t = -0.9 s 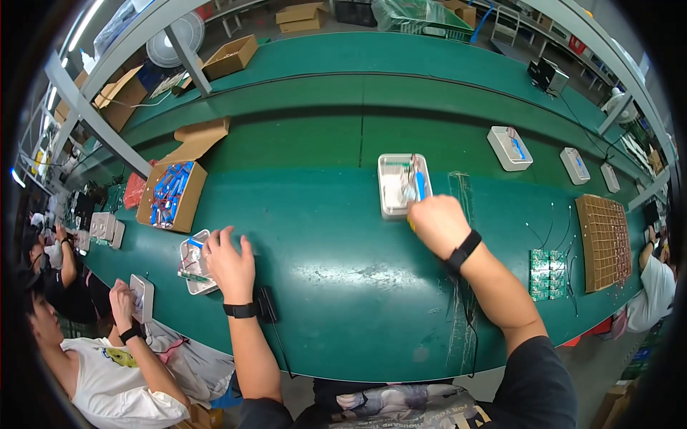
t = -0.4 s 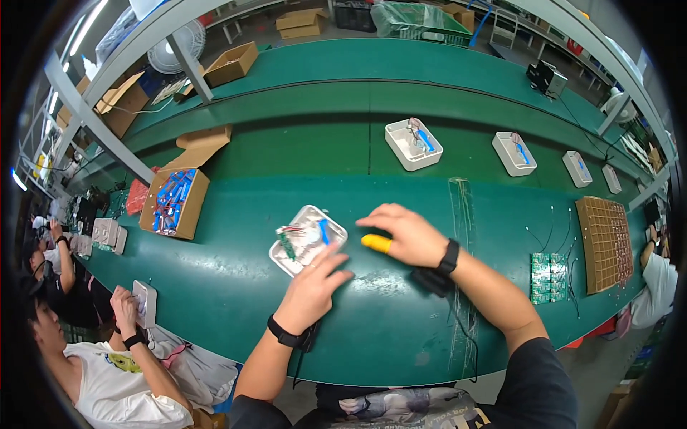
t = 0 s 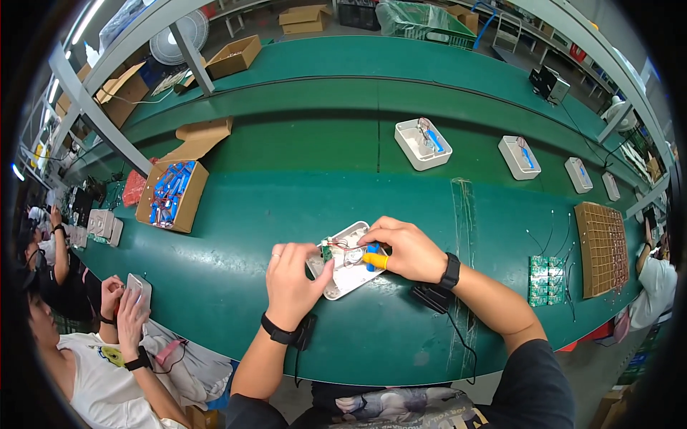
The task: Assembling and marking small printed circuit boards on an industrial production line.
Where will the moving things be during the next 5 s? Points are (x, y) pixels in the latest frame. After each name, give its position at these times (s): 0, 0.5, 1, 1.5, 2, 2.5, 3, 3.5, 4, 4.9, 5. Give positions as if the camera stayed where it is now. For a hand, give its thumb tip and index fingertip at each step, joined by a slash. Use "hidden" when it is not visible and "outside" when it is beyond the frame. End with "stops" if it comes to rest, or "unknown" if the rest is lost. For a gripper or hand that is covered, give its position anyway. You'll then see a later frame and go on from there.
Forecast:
white plastic housing: (347, 260) (349, 257) (356, 280) (362, 290) (366, 294) (359, 290) (359, 290) (360, 290) (348, 269) (343, 268) (342, 268)
small green circuit board: (326, 255) (334, 246) (351, 254) (346, 267) (351, 273) (350, 274) (352, 272) (349, 270) (334, 259) stops
blue cylindrical battery: (372, 255) (382, 247) (392, 239) (402, 231) (402, 231) (402, 231) (402, 231) (402, 231) (374, 236) (358, 253) (357, 256)
left hand: (324, 265)/(324, 257) (323, 252)/(321, 251) (332, 281)/(320, 267) (346, 277)/(337, 253) (351, 284)/(342, 268) (351, 283)/(339, 264) (350, 284)/(343, 278) (349, 283)/(343, 281) (335, 273)/(327, 278) stops
right hand: (366, 257)/(359, 240) (381, 238)/(365, 227) (373, 259)/(366, 252) (372, 263)/(364, 256) (381, 271)/(373, 263) (380, 273)/(371, 262) (378, 273)/(371, 263) (375, 271)/(368, 265) (385, 251)/(371, 241) (374, 266)/(362, 251) (370, 263)/(359, 249)

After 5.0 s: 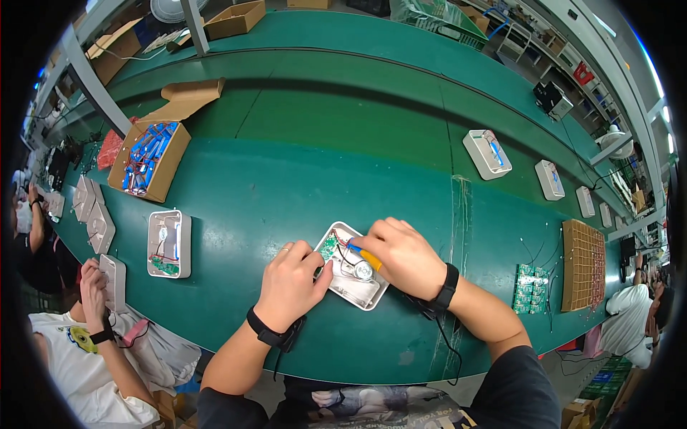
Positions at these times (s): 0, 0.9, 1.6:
white plastic housing: (350, 266) (374, 200) (422, 132)
white plastic housing: (169, 243) (169, 243) (319, 221)
small green circuit board: (327, 248) (364, 175) hidden
blue cylindrical battery: (356, 249) (391, 201) (433, 135)
left hand: (327, 263)/(316, 268) (221, 215)/(201, 203) (304, 258)/(312, 248)
right hand: (368, 257)/(358, 241) (397, 234)/(402, 232) (342, 261)/(337, 239)

